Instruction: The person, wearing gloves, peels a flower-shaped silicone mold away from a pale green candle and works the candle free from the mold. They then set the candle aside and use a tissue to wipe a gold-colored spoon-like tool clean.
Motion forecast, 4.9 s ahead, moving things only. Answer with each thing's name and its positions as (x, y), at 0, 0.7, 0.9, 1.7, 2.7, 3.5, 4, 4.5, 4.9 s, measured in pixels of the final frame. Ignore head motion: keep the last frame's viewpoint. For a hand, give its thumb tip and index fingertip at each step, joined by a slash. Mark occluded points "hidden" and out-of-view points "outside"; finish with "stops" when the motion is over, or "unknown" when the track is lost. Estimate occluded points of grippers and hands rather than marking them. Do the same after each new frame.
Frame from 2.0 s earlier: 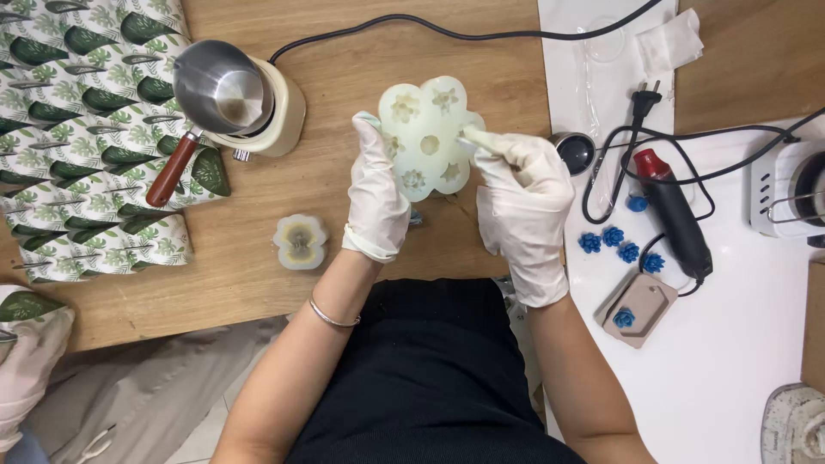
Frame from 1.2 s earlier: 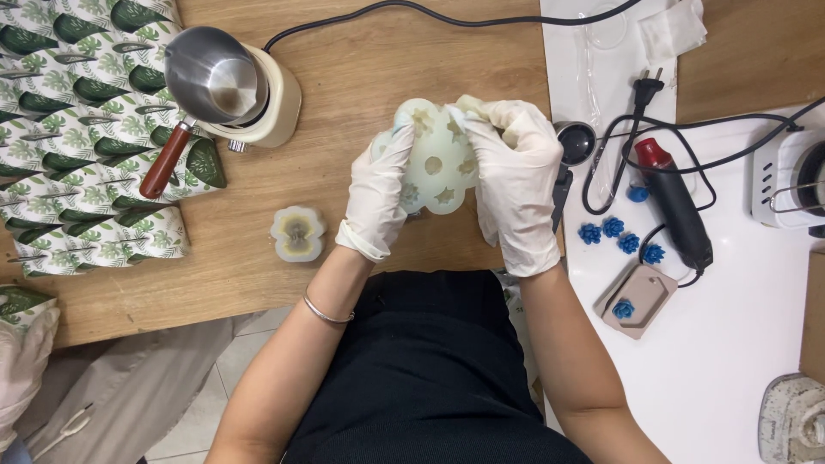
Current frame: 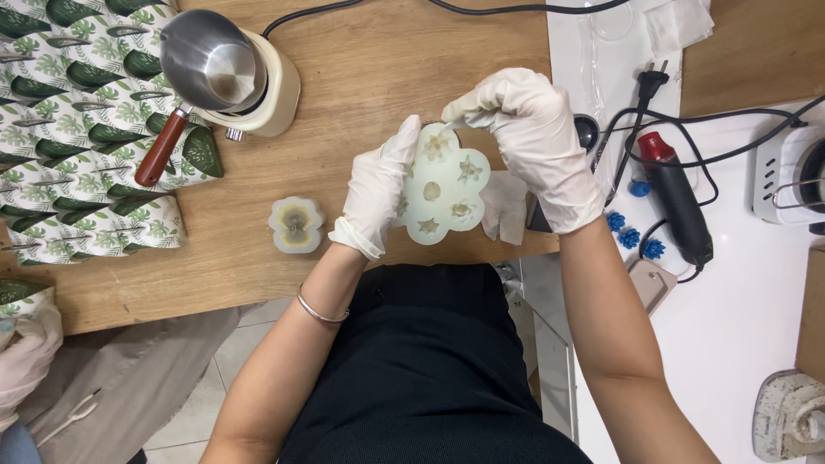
pale green flower-shaped silicone mold: (433, 186) (437, 193) (434, 194) (439, 174) (446, 199) (449, 194) (450, 191) (450, 187) (449, 161)
small white scraper piece: (447, 126) (442, 133) (454, 139) (442, 150) (422, 171) (432, 168) (433, 163) (436, 170) (514, 136)
left hand: (413, 125)/(427, 138) (425, 119)/(431, 164) (415, 116)/(412, 180) (378, 100)/(434, 128) (389, 105)/(462, 144) (392, 101)/(460, 144) (432, 129)/(449, 153) (438, 129)/(453, 152) (415, 145)/(438, 137)
right hand: (491, 111)/(464, 113) (467, 114)/(453, 118) (481, 121)/(480, 127) (440, 140)/(451, 140) (441, 162)/(434, 159) (445, 163)/(443, 157) (452, 169)/(438, 164) (458, 171)/(449, 173) (519, 140)/(514, 123)

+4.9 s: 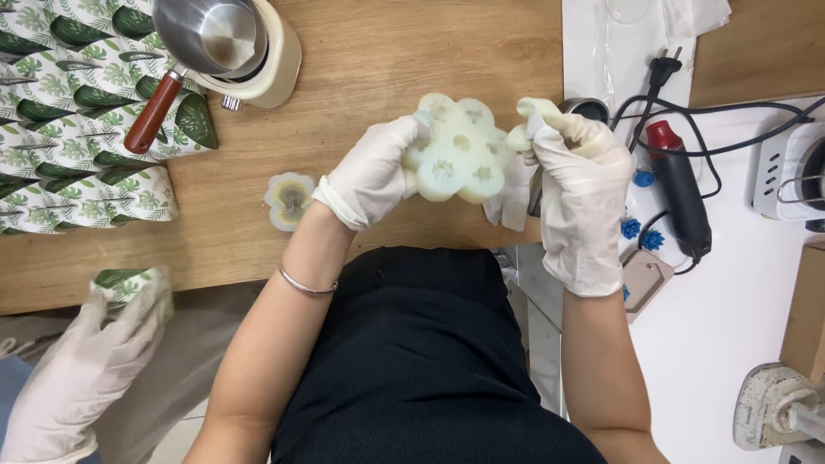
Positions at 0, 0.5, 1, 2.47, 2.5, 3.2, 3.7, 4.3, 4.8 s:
pale green flower-shaped silicone mold: (460, 147) (443, 112) (420, 96) (405, 98) (405, 98) (401, 98) (398, 84) (424, 92) (432, 100)
small white scraper piece: (532, 122) (448, 150) (436, 154) (431, 153) (431, 153) (440, 149) (442, 146) (445, 125) (439, 152)
left hand: (425, 128)/(450, 120) (419, 108)/(446, 96) (405, 107)/(394, 98) (408, 109)/(372, 96) (408, 108)/(372, 96) (405, 117)/(369, 88) (403, 112)/(360, 76) (410, 115)/(387, 77) (417, 119)/(398, 80)
right hand: (538, 127)/(533, 109) (454, 167)/(460, 157) (437, 162)/(443, 144) (433, 173)/(432, 153) (433, 173)/(432, 155) (442, 155)/(455, 149) (441, 152)/(453, 148) (451, 130)/(454, 116) (457, 149)/(451, 143)

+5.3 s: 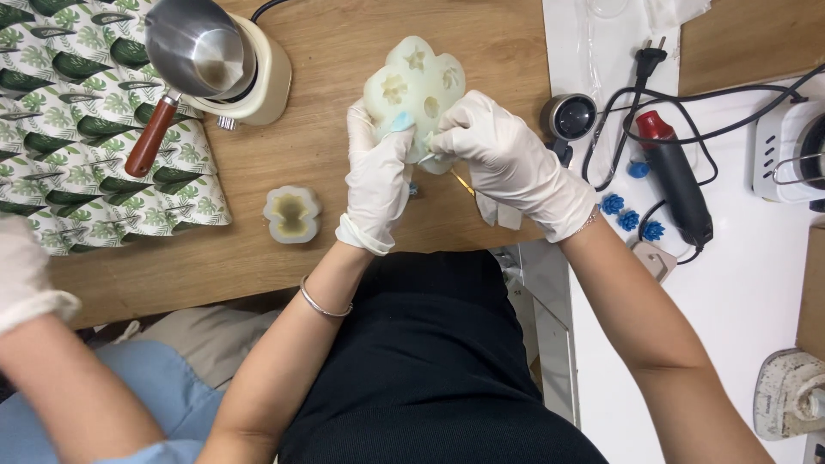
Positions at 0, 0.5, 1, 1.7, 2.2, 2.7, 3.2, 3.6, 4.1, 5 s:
pale green flower-shaped silicone mold: (424, 104) (404, 96) (407, 105) (419, 103) (421, 110) (398, 103) (404, 92) (406, 91) (392, 96) (404, 112)
small white scraper piece: (429, 156) (454, 164) (466, 132) (425, 134) (422, 165) (441, 154) (418, 139) (440, 126) (459, 123) (438, 122)
left hand: (407, 123)/(392, 88) (384, 116)/(368, 80) (381, 107)/(369, 83) (395, 106)/(384, 83) (395, 108)/(387, 87) (385, 96)/(385, 84) (395, 100)/(413, 91) (412, 122)/(409, 104) (382, 104)/(388, 86) (410, 113)/(412, 98)
right hand: (440, 157)/(434, 151) (468, 160)/(456, 149) (477, 133)/(479, 118) (437, 139)/(440, 131) (436, 166)/(431, 158) (457, 171)/(440, 152) (421, 150)/(419, 127) (430, 143)/(444, 105) (459, 139)/(468, 137) (447, 132)/(453, 123)

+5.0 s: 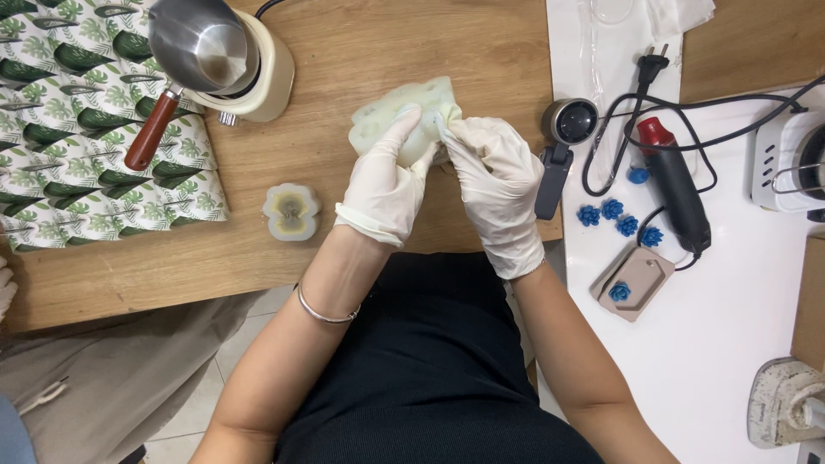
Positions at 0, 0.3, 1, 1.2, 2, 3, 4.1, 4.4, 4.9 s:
pale green flower-shaped silicone mold: (404, 116) (403, 118) (414, 112) (412, 107) (419, 117) (344, 138) (328, 187) stops
small white scraper piece: (440, 125) (436, 129) (443, 132) (439, 141) (440, 150) (473, 130) (453, 149) (454, 147) (441, 137)
left hand: (410, 117)/(411, 103) (409, 119)/(405, 104) (416, 117)/(422, 103) (416, 116)/(420, 102) (414, 115)/(422, 103) (330, 167)/(309, 113) (449, 119)/(443, 116) (409, 112)/(415, 115) (330, 316)/(303, 287)
right hand: (448, 135)/(454, 127) (443, 141)/(448, 128) (455, 144)/(456, 136) (451, 148)/(454, 142) (454, 154)/(462, 152) (482, 139)/(475, 127) (467, 155)/(464, 145) (467, 152)/(464, 145) (459, 140)/(446, 126)

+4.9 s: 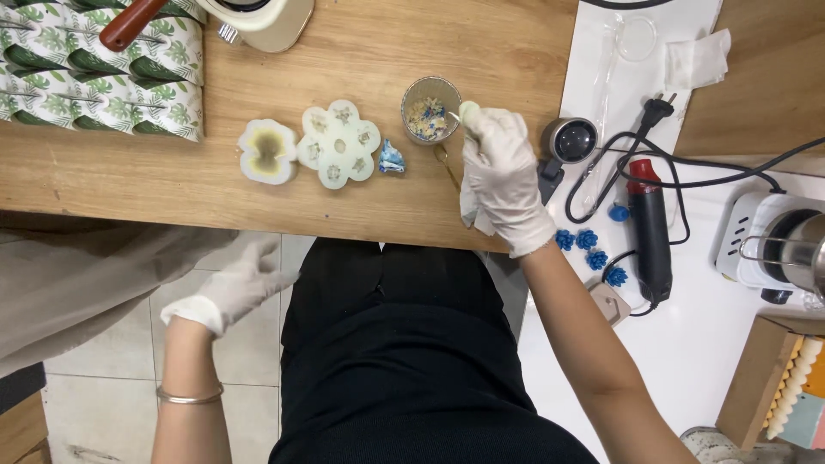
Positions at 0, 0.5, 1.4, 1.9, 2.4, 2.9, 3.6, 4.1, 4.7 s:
pale green flower-shaped silicone mold: (339, 144) (339, 144) (339, 144) (325, 128) (273, 94) (430, 138) (523, 144) (499, 91) (478, 103)
small white scraper piece: (456, 119) (473, 159) (524, 146) (465, 179) (449, 162) (467, 152) (504, 155) (512, 136) (536, 95)
left hand: (293, 277)/(270, 243) (370, 215)/(361, 197) (444, 208)/(399, 201) (352, 176)/(359, 85) (305, 95)/(386, 66) (425, 215)/(484, 107) (486, 202)/(520, 109) (478, 166)/(492, 68) (469, 129)/(461, 100)
right hand: (473, 127)/(465, 109) (473, 160)/(481, 161) (519, 162)/(523, 130) (467, 183)/(456, 167) (454, 167)/(455, 146) (482, 160)/(486, 148) (517, 160)/(517, 156) (527, 127)/(529, 121) (553, 92)/(554, 84)

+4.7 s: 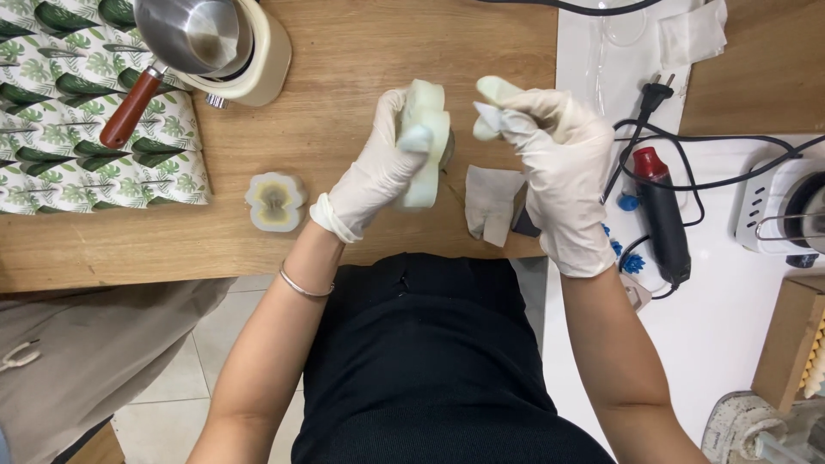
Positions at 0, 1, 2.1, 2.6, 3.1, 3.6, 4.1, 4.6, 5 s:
pale green flower-shaped silicone mold: (423, 142) (436, 150) (439, 152) (434, 147) (422, 124) (426, 128) (423, 120) stops
small white scraper piece: (487, 116) (458, 156) (450, 154) (445, 162) (432, 167) (438, 144) (438, 138) (433, 134) (433, 143)
left hand: (433, 153)/(427, 120) (422, 89)/(440, 106) (430, 87)/(434, 106) (421, 89)/(422, 108) (392, 69)/(399, 79) (392, 71)/(415, 99) (385, 68)/(429, 80) (389, 76)/(417, 103) (383, 79)/(396, 106)
right hand: (502, 111)/(503, 103) (469, 155)/(476, 146) (462, 153)/(466, 152) (460, 157)/(456, 152) (450, 167)/(446, 157) (460, 154)/(443, 129) (466, 147)/(451, 131) (474, 152)/(445, 124) (467, 152)/(445, 135)

